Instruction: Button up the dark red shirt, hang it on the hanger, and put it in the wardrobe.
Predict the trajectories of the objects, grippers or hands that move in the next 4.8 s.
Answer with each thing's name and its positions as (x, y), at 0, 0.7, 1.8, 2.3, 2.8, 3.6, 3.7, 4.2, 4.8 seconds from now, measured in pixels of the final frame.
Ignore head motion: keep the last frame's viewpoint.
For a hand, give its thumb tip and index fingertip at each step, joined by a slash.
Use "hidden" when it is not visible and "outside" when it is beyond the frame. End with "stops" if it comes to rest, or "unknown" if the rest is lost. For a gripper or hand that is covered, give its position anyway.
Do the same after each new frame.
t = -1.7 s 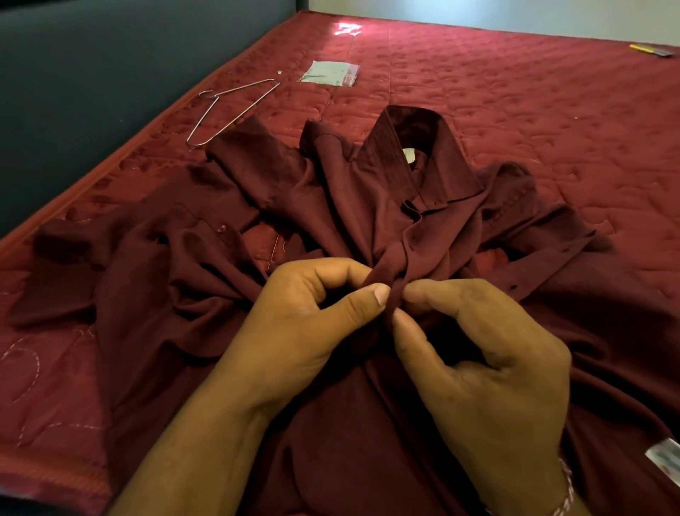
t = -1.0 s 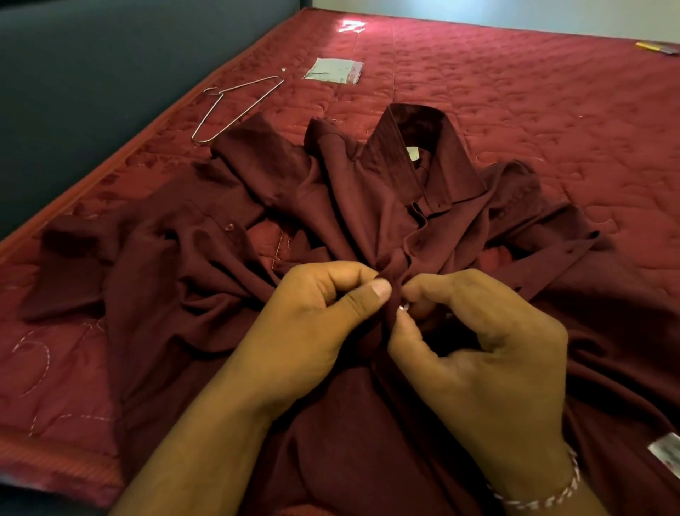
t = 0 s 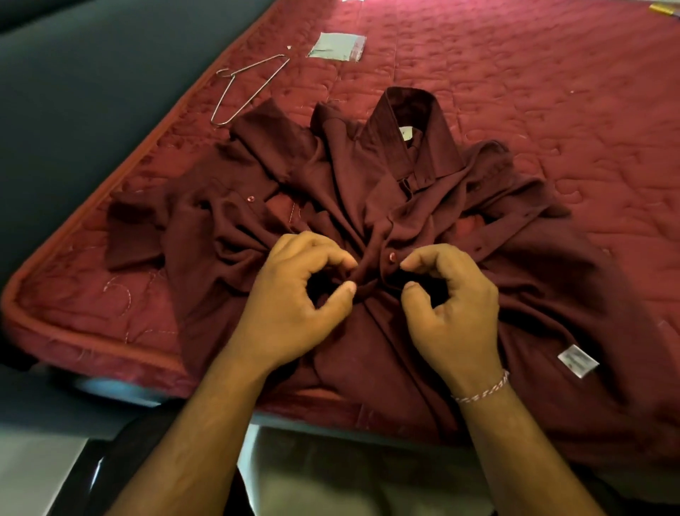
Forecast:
dark red shirt: (372, 298) (381, 291) (372, 303) (395, 241) (403, 147) (383, 176) (385, 172) (399, 167) (401, 184)
left hand: (349, 284)/(350, 269) (326, 284)/(317, 244) (297, 301)/(297, 296) (329, 147)/(344, 141) (395, 37)/(402, 37) (361, 185)/(358, 185) (359, 164)/(355, 167) (384, 154)/(390, 132) (406, 167)/(408, 136)
right hand: (411, 284)/(407, 268) (451, 293)/(458, 289) (488, 317)/(483, 307) (492, 123)/(505, 122) (445, 35)/(452, 40) (404, 174)/(410, 183) (408, 168)/(414, 178) (410, 145)/(414, 148) (409, 152)/(415, 151)

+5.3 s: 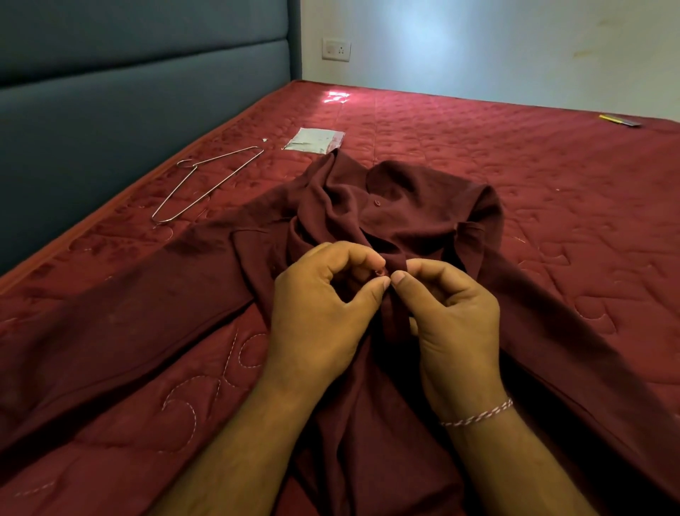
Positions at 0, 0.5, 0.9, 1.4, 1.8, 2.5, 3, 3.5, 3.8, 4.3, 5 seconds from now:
dark red shirt: (385, 321) (382, 319) (381, 321) (377, 323) (373, 325) (381, 330) (384, 329) (386, 331) (368, 314) (360, 301) (368, 287)
left hand: (385, 279)/(385, 263) (373, 272)/(373, 254) (375, 273)/(375, 256) (366, 274)/(359, 232) (364, 279)/(356, 229) (372, 291)/(397, 261) (384, 284)/(392, 275) (384, 285)/(391, 280) (350, 255)/(350, 250) (279, 276)/(297, 269) (279, 216)/(281, 196)
right hand: (398, 275)/(400, 270) (394, 275)/(398, 266) (386, 280)/(392, 269) (378, 287)/(383, 273) (373, 291)/(378, 278) (387, 288)/(384, 275) (403, 283)/(398, 271) (403, 282)/(399, 274) (381, 283)/(382, 276) (410, 300)/(415, 303) (472, 264)/(469, 270)

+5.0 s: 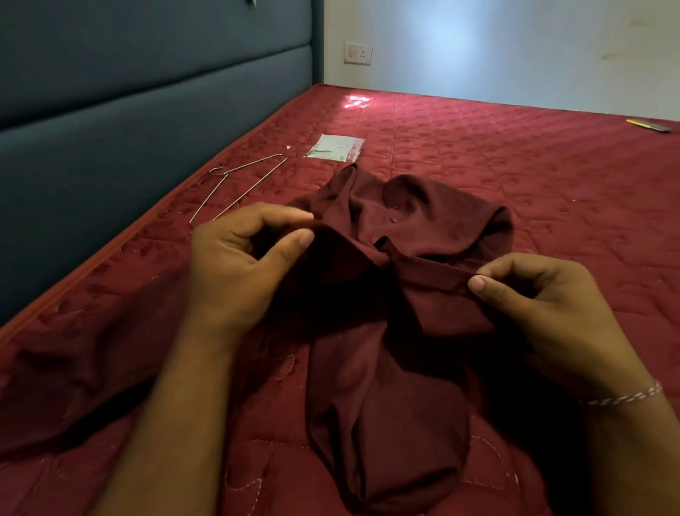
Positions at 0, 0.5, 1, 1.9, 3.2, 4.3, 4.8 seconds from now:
dark red shirt: (382, 298) (406, 310) (415, 316) (413, 317) (400, 325) (406, 321) (398, 310)
left hand: (308, 235)/(311, 220) (385, 263)/(388, 257) (397, 268)/(400, 263) (403, 275)/(404, 272) (395, 319)/(420, 280) (400, 290)/(403, 271) (379, 300)/(374, 284)
right hand: (474, 281)/(472, 285) (440, 280)/(436, 264) (443, 269)/(452, 264) (432, 277)/(429, 264) (413, 321)/(406, 309) (432, 283)/(437, 279) (443, 268)/(455, 268)

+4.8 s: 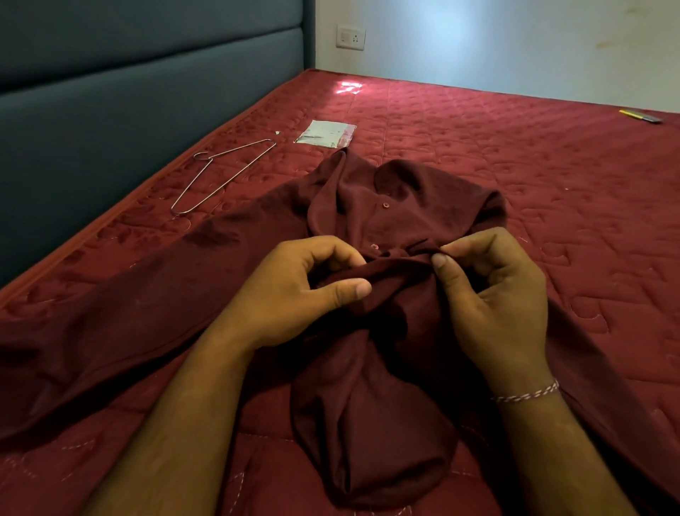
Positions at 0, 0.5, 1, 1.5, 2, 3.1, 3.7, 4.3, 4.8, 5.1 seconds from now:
dark red shirt: (388, 298) (385, 294) (377, 317) (379, 349) (355, 361) (363, 329) (372, 330) (370, 335) (371, 341) (368, 341)
left hand: (367, 287)/(363, 271) (319, 251)/(327, 239) (287, 330)/(310, 321) (325, 465)/(332, 450) (331, 473)/(340, 464) (378, 511)/(384, 488) (377, 496)/(359, 480) (370, 488)/(365, 467) (368, 488)/(343, 491) (359, 482)/(338, 501)
right hand: (435, 254)/(448, 254) (458, 278)/(463, 279) (465, 413)/(475, 420) outside outside (396, 508)/(398, 504) (401, 514)/(413, 504) (399, 511)/(410, 511) (400, 505)/(410, 505) (398, 504)/(404, 515)

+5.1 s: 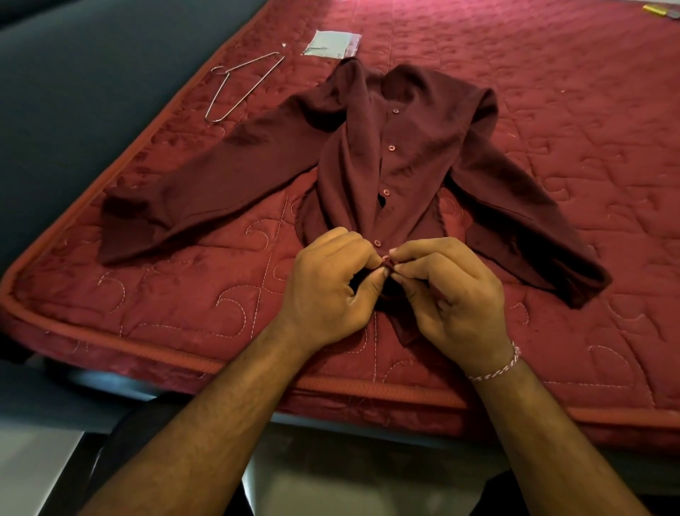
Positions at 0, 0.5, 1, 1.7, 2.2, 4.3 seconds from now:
dark red shirt: (382, 173) (382, 173) (386, 175) (376, 273) (350, 270) (378, 255)
metal wire hanger: (240, 83) (240, 83) (240, 83) (240, 83) (240, 83) (310, 130)
left hand: (378, 262)/(366, 272) (382, 254)/(365, 260) (379, 285)/(397, 241) (372, 227)/(370, 197) (317, 117)/(317, 123) (169, 142)/(163, 124)
right hand: (401, 268)/(405, 272) (408, 263)/(409, 258) (431, 257)/(420, 247) (404, 261)/(412, 263) (341, 157)/(370, 139) (433, 160)/(438, 88)

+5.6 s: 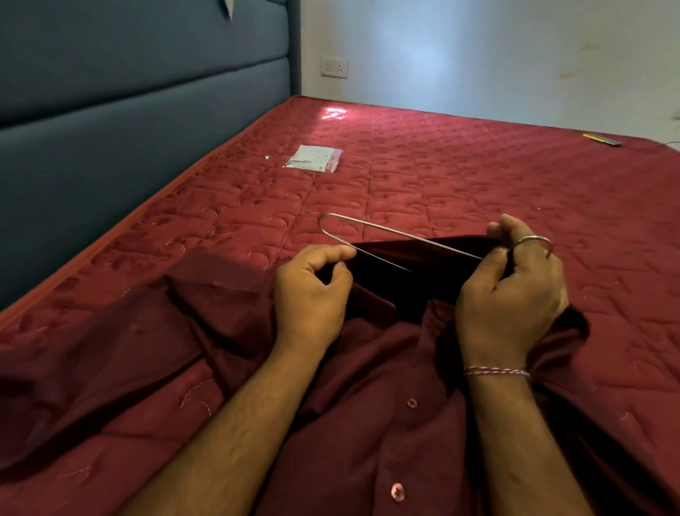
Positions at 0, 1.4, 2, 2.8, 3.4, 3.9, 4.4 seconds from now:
metal wire hanger: (457, 261) (390, 271) stops
left hand: (337, 264)/(353, 249) (389, 316)/(380, 275) (341, 269)/(337, 243) (376, 291)/(364, 288) (385, 284)/(370, 285) (385, 298)/(384, 302) (369, 287)/(372, 297)
right hand: (498, 255)/(502, 217) (425, 278)/(432, 265) (394, 294)/(423, 257) (419, 282)/(443, 258) (403, 287)/(441, 238) (394, 292)/(426, 238) (384, 301)/(412, 241)

